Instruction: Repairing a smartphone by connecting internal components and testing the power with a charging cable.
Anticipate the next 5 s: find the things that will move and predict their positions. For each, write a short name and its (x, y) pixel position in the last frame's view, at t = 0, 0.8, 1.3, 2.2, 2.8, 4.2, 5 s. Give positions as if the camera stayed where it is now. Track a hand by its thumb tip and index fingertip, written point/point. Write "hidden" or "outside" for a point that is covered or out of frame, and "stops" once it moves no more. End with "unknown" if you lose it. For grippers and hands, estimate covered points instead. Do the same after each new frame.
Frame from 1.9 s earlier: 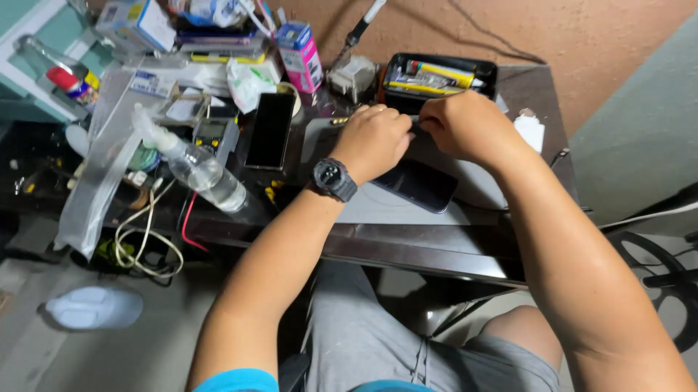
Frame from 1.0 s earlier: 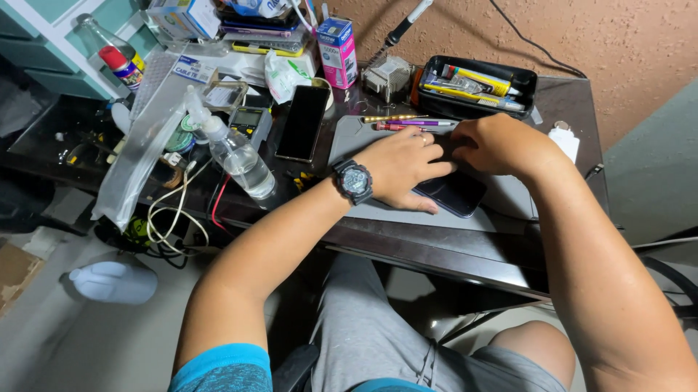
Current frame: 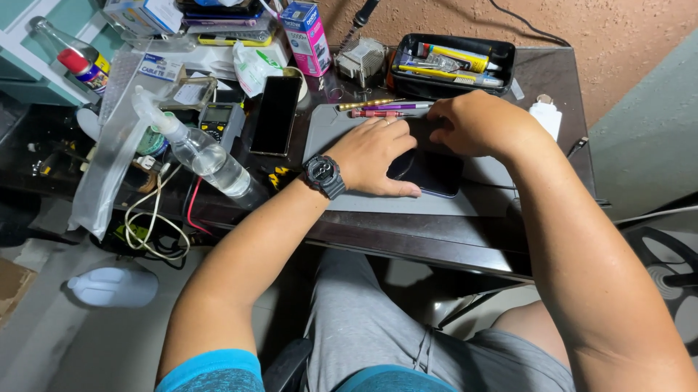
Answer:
purple smartphone with loose screen: (423, 171) (412, 166) (412, 166) (412, 166) (413, 166) (463, 107) (456, 99)
left hand: (417, 193)/(409, 148) (385, 118)/(386, 121) (381, 124)/(385, 127) (386, 137)/(387, 127) (377, 183)/(403, 138) (471, 80)/(479, 82) (419, 69)/(446, 66)
right hand: (431, 135)/(433, 120) (438, 132)/(438, 119) (439, 134)/(437, 123) (440, 135)/(436, 125) (442, 186)/(443, 143) (471, 151)/(496, 94) (481, 159)/(503, 123)

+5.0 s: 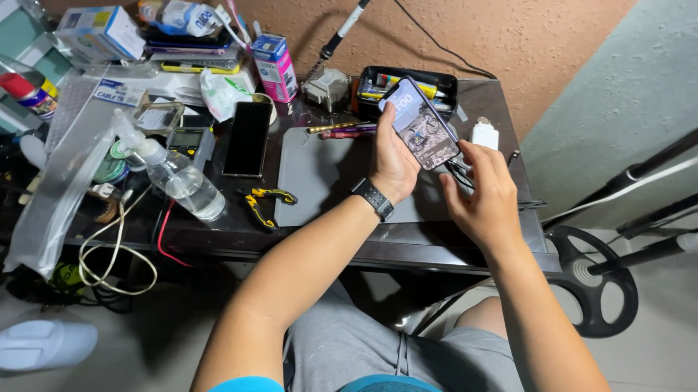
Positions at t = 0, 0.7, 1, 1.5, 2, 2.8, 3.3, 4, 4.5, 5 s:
purple smartphone with loose screen: (419, 123) (418, 123) (420, 123) (420, 122) (440, 126) (445, 129) stops
left hand: (389, 97)/(408, 95) (378, 95)/(402, 89) (383, 95)/(408, 87) (444, 105)/(420, 109) (444, 122)/(435, 114) (442, 125)/(436, 116) (442, 127)/(436, 115) (445, 132)/(443, 111) stops
right hand: (447, 173)/(463, 142) (447, 175)/(458, 147) (448, 175)/(461, 147) (448, 175)/(448, 158) (476, 165)/(477, 145) (481, 166)/(482, 148) stops

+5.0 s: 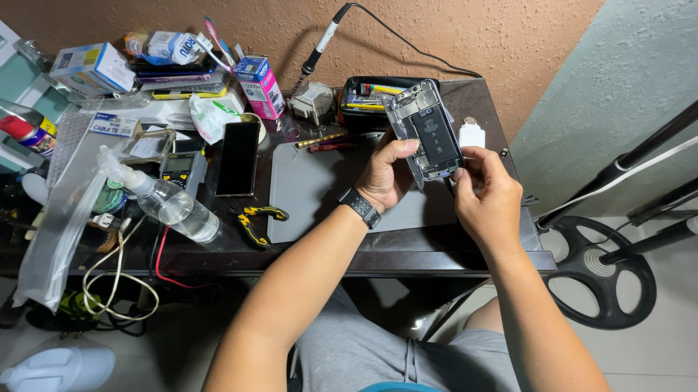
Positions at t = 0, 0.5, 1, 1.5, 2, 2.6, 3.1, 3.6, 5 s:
purple smartphone with loose screen: (426, 131) (427, 130) (427, 131) (423, 130) (470, 152) (463, 174) (396, 170) (385, 169) (393, 168)
black charging cable: (529, 199) (529, 199) (529, 199) (529, 199) (518, 226) (515, 266) (422, 261) (407, 252) (421, 268)
left hand: (424, 142)/(420, 112) (423, 143)/(419, 110) (422, 143)/(418, 109) (412, 132)/(413, 117) (461, 145)/(465, 134) (450, 168)/(460, 159) (386, 160)/(391, 153) (378, 158)/(386, 152) (386, 159)/(391, 150)
right hand: (463, 172)/(464, 151) (464, 171)/(464, 151) (463, 171)/(465, 150) (464, 198)/(470, 163) (534, 231)/(531, 227) (530, 268)/(528, 243) (409, 282)/(414, 228) (411, 257)/(412, 234) (387, 179)/(395, 143)

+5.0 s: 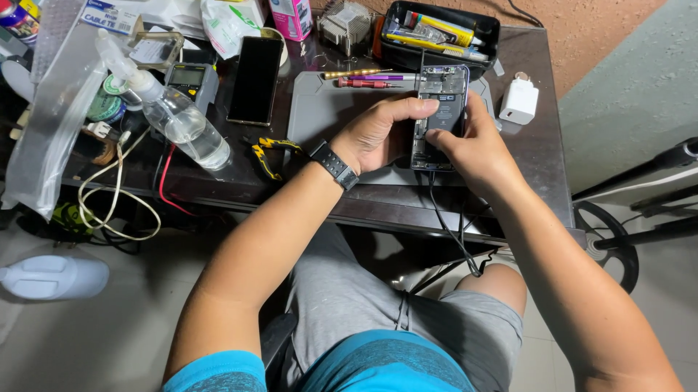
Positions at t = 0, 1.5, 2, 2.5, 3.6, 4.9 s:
left hand: (444, 104)/(445, 94) (447, 109)/(441, 96) (449, 112)/(440, 100) (448, 112)/(440, 98) (448, 109)/(442, 94) (464, 114)/(452, 97)
right hand: (429, 129)/(444, 89) (426, 121)/(446, 101) (426, 122)/(445, 102) (427, 124)/(444, 102) (427, 126)/(444, 101) (422, 117)/(440, 102)

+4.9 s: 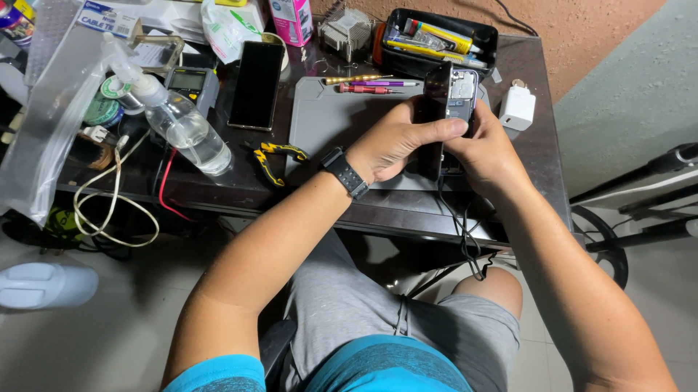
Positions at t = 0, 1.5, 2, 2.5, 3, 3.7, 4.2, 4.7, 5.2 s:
left hand: (470, 121)/(456, 104) (491, 117)/(468, 92) (487, 119)/(466, 92) (490, 122)/(470, 91) (490, 120)/(468, 95) (487, 121)/(466, 95) (487, 119)/(466, 95) (485, 114)/(461, 102) (477, 117)/(454, 105)
right hand: (425, 122)/(442, 108) (436, 123)/(456, 105) (437, 123)/(459, 102) (434, 124)/(455, 98) (437, 127)/(456, 100) (437, 128)/(456, 100) (438, 127)/(454, 102) (436, 130)/(449, 99) (444, 136)/(455, 106)

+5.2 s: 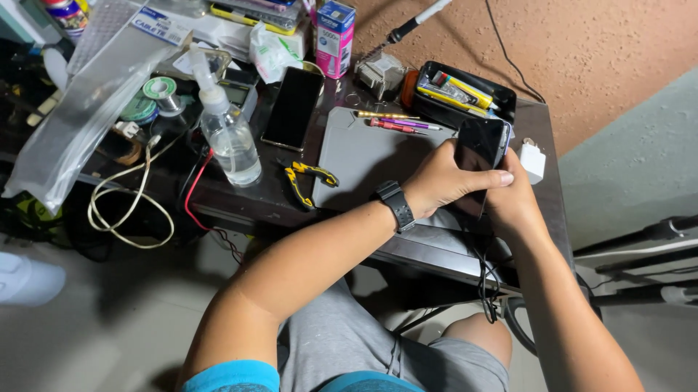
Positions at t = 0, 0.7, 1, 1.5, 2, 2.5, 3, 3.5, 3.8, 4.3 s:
purple smartphone with loose screen: (480, 163) (490, 158) (493, 156) (496, 154) (495, 153) (489, 155) (484, 160) stops
left hand: (511, 170)/(483, 155) (530, 168)/(500, 150) (528, 175)/(505, 143) (535, 172)/(509, 142) (537, 172)/(508, 139) (540, 171)/(514, 141) (536, 172)/(504, 143) (529, 174)/(496, 142) (524, 172)/(495, 143) (522, 172)/(495, 143)
right hand: (467, 182)/(479, 155) (476, 171)/(491, 156) (474, 174)/(510, 144) (475, 174)/(522, 151) (479, 171)/(521, 148) (481, 172)/(525, 149) (481, 169)/(516, 140) (476, 172)/(513, 140) stops

